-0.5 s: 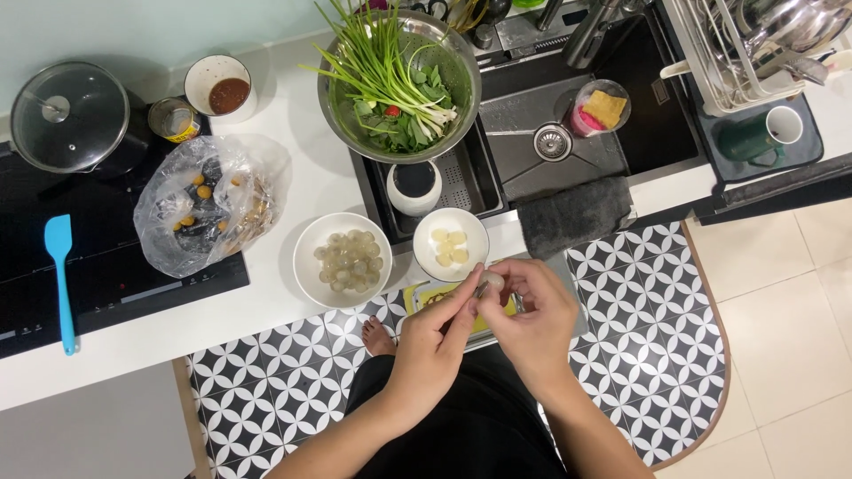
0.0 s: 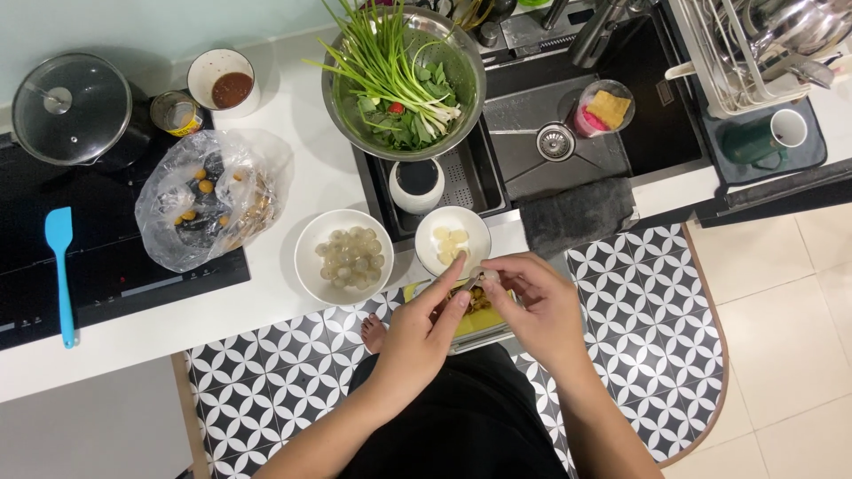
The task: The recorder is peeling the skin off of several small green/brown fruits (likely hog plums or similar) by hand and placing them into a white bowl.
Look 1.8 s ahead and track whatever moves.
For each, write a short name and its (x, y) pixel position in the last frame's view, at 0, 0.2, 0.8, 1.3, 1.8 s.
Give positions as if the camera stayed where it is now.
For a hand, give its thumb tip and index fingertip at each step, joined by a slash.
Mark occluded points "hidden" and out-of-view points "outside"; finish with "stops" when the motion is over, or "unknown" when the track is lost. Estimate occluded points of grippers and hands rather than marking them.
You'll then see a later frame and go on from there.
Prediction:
small peeled translucent fruit: (489, 277) (483, 287) (484, 313) (437, 246) hidden
small thin metal knife: (470, 282) (466, 295) (454, 318) (447, 330) (406, 336)
left hand: (466, 300)/(464, 256) (463, 311)/(462, 263) (466, 319)/(468, 304) (453, 333)/(449, 324) (408, 338)/(409, 335)
right hand: (488, 286)/(486, 264) (485, 294)/(482, 275) (485, 309)/(486, 312) (436, 252)/(431, 235) (348, 241)/(341, 232)

